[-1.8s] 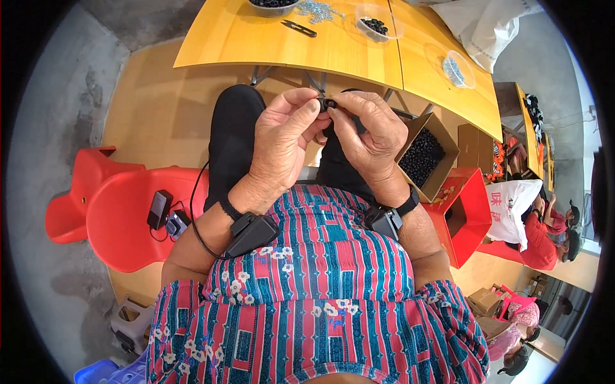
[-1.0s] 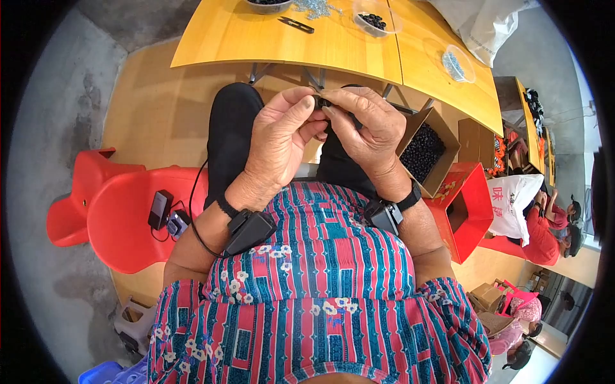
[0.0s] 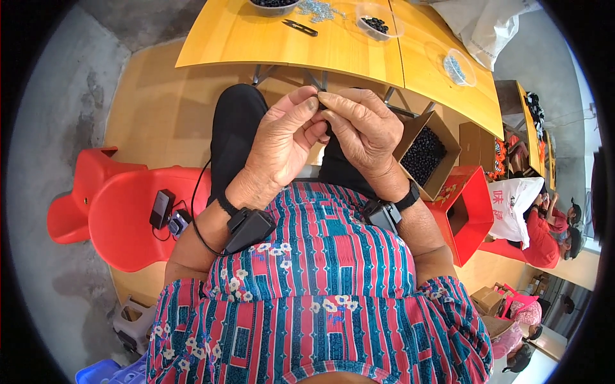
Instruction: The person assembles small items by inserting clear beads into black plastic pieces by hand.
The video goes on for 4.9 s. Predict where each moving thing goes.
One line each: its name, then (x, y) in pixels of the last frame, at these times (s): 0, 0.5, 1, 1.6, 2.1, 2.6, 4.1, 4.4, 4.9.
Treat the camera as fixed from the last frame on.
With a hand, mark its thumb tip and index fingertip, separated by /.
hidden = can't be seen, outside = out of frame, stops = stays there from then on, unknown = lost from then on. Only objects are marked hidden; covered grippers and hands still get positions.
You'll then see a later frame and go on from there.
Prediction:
left hand: (305, 100)/(312, 89) (305, 103)/(307, 88) (305, 107)/(306, 92) (308, 107)/(305, 90) (306, 104)/(307, 91) (302, 104)/(302, 92) (300, 93)/(310, 76) (299, 94)/(306, 82) (298, 92)/(305, 84)

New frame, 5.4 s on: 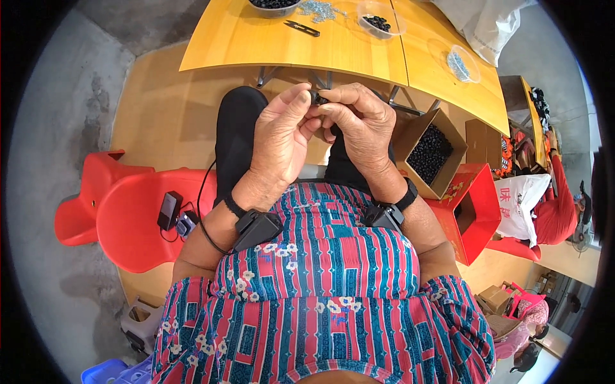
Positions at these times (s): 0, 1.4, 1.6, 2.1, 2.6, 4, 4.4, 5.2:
right hand: (322, 108)/(324, 99) (318, 117)/(310, 94) (319, 120)/(309, 99) (321, 119)/(310, 100) (325, 111)/(326, 101) (321, 116)/(309, 95) stops

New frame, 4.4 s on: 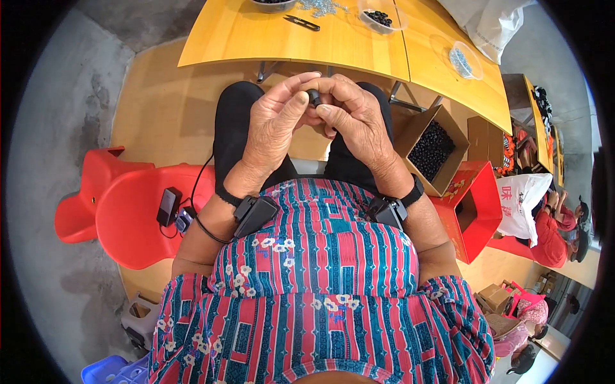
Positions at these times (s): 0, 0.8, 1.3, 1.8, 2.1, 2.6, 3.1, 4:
left hand: (304, 92)/(314, 76) (325, 108)/(322, 80) (317, 104)/(316, 81) (325, 112)/(322, 85) (324, 111)/(321, 86) (307, 97)/(316, 79) (298, 94)/(311, 77) (328, 108)/(325, 83)

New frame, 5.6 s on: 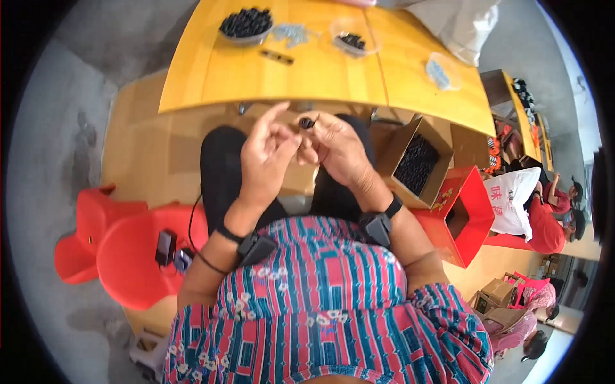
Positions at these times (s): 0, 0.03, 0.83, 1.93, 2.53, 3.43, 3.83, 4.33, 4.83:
left hand: (297, 136)/(295, 112) (292, 138)/(289, 114) (297, 163)/(300, 144) (289, 123)/(293, 108) (287, 121)/(292, 108) (281, 118)/(287, 104) (278, 119)/(286, 103) (275, 115)/(282, 100) (263, 89)/(271, 80)
right hand: (320, 121)/(301, 122) (321, 116)/(304, 118) (318, 38)/(320, 38) (271, 35)/(275, 30) (261, 41)/(274, 34) (261, 44)/(271, 35) (259, 46)/(269, 37) (260, 42)/(271, 39) (274, 85)/(271, 78)

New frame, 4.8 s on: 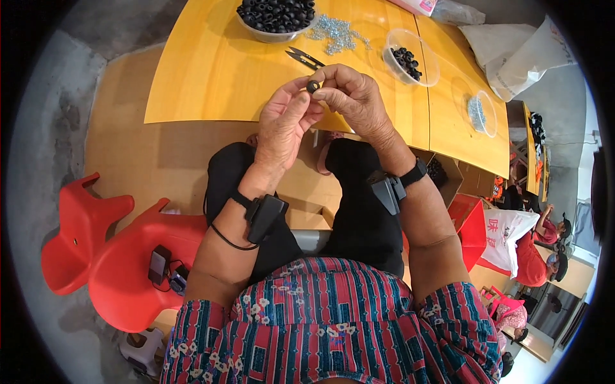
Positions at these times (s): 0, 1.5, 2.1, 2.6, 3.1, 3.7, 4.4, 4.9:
small black plastic piece: (313, 86) (307, 94) (302, 101) (303, 102) (303, 104) (303, 104) (303, 104) (318, 60)
right hand: (316, 91)/(312, 81) (310, 103)/(304, 88) (317, 100)/(310, 87) (339, 67)/(336, 59) (330, 69)/(334, 65) (334, 66)/(338, 64) (346, 56)/(348, 58) (342, 48)/(341, 62)

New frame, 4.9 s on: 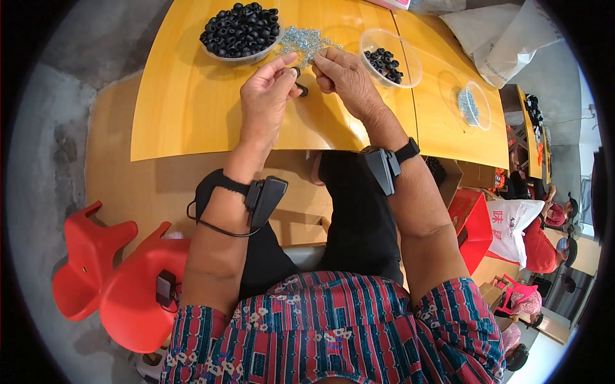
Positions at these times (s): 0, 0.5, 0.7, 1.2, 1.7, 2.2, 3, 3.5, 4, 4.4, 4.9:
tiny clear bluish bead: (312, 58) (306, 61) (307, 63) (302, 64) (308, 68) (310, 68) (305, 64) stops
left hand: (294, 72)/(295, 57) (298, 68)/(299, 59) (300, 70)/(301, 62) (298, 69)/(298, 63) (303, 73)/(301, 67) (302, 73)/(302, 58) (300, 73)/(301, 68) (296, 70)/(297, 63) (297, 72)/(300, 61) (298, 72)/(301, 64) (297, 72)/(297, 58)
right hand: (318, 57)/(319, 71) (313, 62)/(318, 78) (313, 64)/(317, 79) (306, 71)/(307, 72) (316, 67)/(313, 71) (316, 65)/(312, 77) (313, 66)/(309, 67) (316, 67)/(317, 63) (316, 63)/(312, 61) (313, 61)/(311, 59) (314, 61)/(311, 55)

